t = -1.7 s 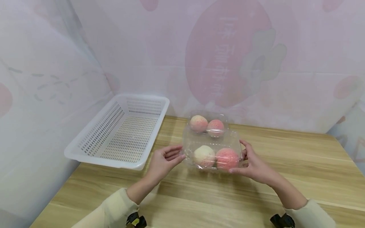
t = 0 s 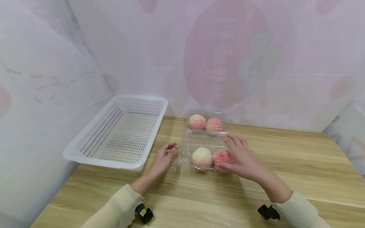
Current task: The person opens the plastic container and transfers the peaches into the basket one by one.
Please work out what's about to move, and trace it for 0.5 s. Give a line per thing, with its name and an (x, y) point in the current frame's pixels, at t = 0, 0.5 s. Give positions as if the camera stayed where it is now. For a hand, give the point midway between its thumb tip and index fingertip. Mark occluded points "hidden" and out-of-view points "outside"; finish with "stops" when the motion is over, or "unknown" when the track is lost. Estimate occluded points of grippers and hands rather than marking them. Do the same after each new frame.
left hand: (172, 146) (174, 136)
right hand: (213, 149) (187, 154)

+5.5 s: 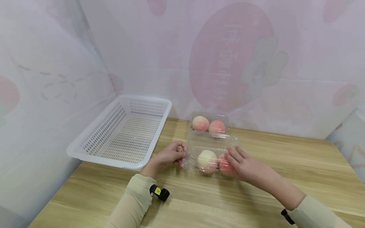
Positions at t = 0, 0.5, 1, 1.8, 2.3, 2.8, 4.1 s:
right hand: (226, 162) (225, 160) (229, 160) (226, 156) (227, 147) (228, 135) (232, 115)

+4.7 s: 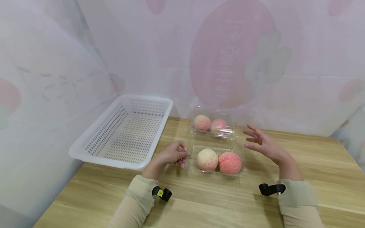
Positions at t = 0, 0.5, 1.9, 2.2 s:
left hand: (183, 152) (183, 152) (186, 140) (199, 141)
right hand: (241, 134) (233, 145) (233, 149) (233, 148)

